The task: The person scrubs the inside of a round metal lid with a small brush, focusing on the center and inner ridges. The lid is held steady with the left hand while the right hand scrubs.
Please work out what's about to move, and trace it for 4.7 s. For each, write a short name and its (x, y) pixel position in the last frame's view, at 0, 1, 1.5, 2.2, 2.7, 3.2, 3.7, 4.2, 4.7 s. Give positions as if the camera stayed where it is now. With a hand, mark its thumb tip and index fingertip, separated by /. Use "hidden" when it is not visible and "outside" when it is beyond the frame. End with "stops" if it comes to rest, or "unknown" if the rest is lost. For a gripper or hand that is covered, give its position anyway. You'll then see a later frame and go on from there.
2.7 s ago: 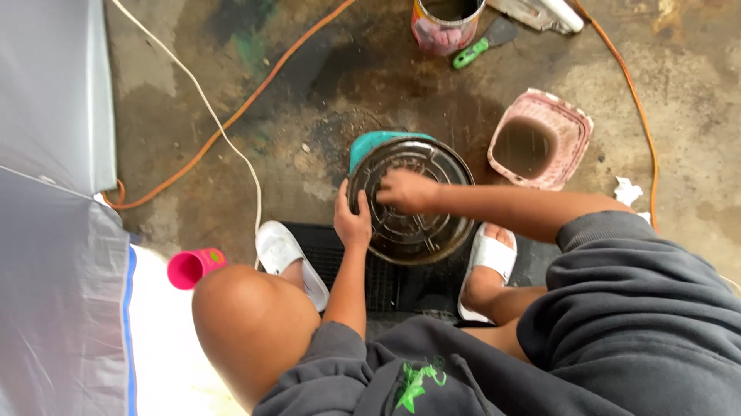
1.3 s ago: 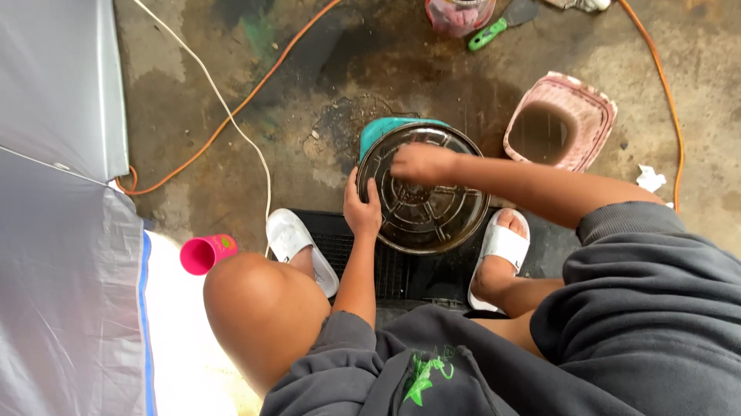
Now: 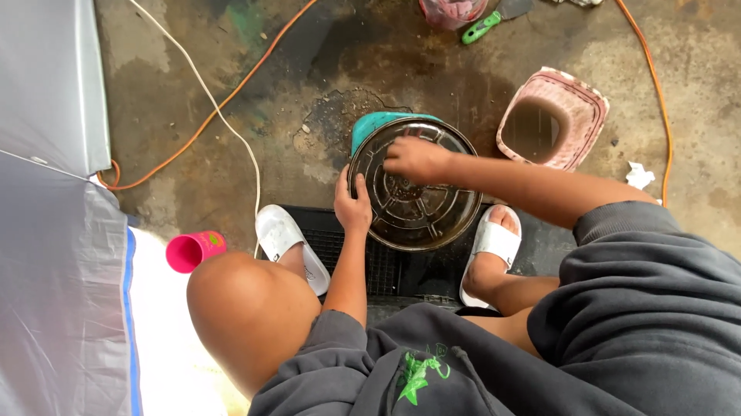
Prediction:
right hand: (393, 174)/(393, 172) (399, 188)/(390, 186) (400, 182)/(393, 180) (401, 182)/(394, 180) (402, 194)/(398, 191) (404, 187)/(397, 184) stops

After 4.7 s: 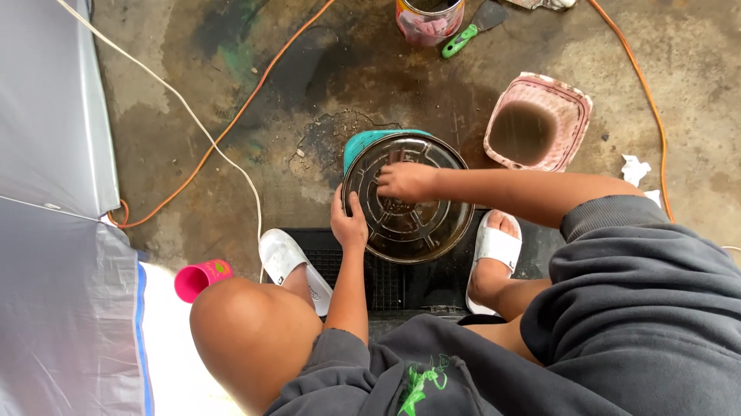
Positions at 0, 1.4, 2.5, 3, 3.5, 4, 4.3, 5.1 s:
small brown scrubbing brush: hidden (394, 185) hidden (387, 172) (393, 158) (389, 175) (386, 179) (391, 154)
right hand: (394, 195)/(386, 195) (386, 204)/(381, 202) (387, 195)/(380, 195) (390, 204)/(385, 205) (392, 192)/(388, 194) (392, 206)/(386, 204) (390, 209)/(384, 209) (390, 191)/(388, 192)

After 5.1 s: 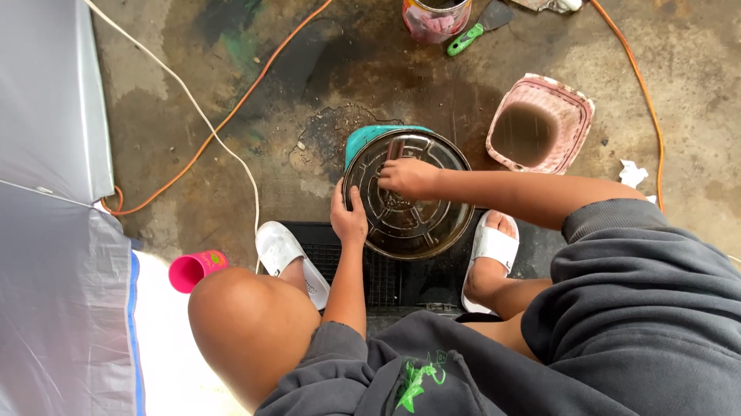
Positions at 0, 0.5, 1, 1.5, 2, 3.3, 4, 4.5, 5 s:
small brown scrubbing brush: (395, 153) (389, 174) (392, 160) (399, 152) (401, 149) (402, 163) (417, 167) (433, 167) (436, 167)
right hand: (392, 189)/(390, 190) (391, 206)/(388, 202) (391, 191)/(390, 191) (395, 188)/(393, 188) (399, 185)/(394, 186) (394, 192)/(393, 192) (401, 190)/(400, 190) (408, 188)/(402, 182) (410, 191)/(405, 184)

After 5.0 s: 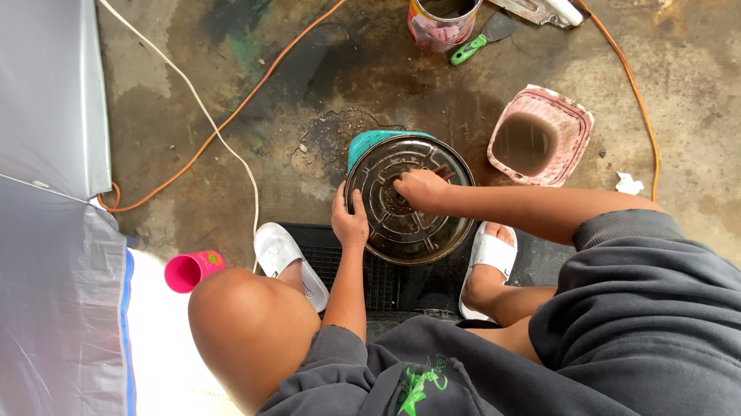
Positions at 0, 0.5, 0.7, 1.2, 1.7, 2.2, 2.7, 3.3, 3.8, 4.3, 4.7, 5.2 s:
small brown scrubbing brush: (438, 172) (420, 178) (413, 182) (402, 205) (401, 195) (408, 186) (408, 204) (392, 198) (396, 203) stops
left hand: (354, 189)/(343, 180) (354, 190)/(344, 181) (353, 189)/(342, 181) (353, 188)/(342, 180) (354, 189)/(343, 181) (357, 183)/(345, 174) (358, 183)/(346, 174) (349, 186)/(337, 177) (377, 188)/(340, 178) (372, 186)/(340, 180) stops
right hand: (411, 195)/(406, 188) (439, 202)/(416, 194) (434, 205)/(407, 194) (425, 225)/(396, 214) (419, 212)/(398, 199) (426, 199)/(406, 187) (436, 225)/(410, 213) (414, 216)/(390, 206) (405, 222)/(387, 211) (394, 231)/(379, 220) (391, 230)/(375, 218) (389, 227)/(369, 213)

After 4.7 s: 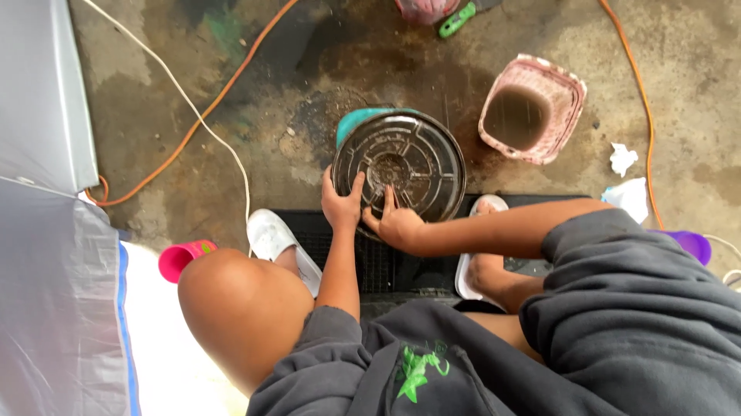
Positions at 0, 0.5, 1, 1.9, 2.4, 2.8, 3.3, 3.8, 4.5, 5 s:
small brown scrubbing brush: (389, 188) (386, 186) (386, 182) (386, 177) (386, 184) (386, 179) (387, 170) (389, 175) (387, 181) (388, 173)
left hand: (362, 170)/(329, 164) (359, 171)/(328, 165) (352, 170)/(329, 165) (345, 171)/(329, 166) stops
right hand: (383, 214)/(367, 202) (382, 210)/(360, 196) (383, 208)/(358, 189) (383, 207)/(360, 189) (381, 211)/(358, 195) (381, 206)/(357, 190) stops

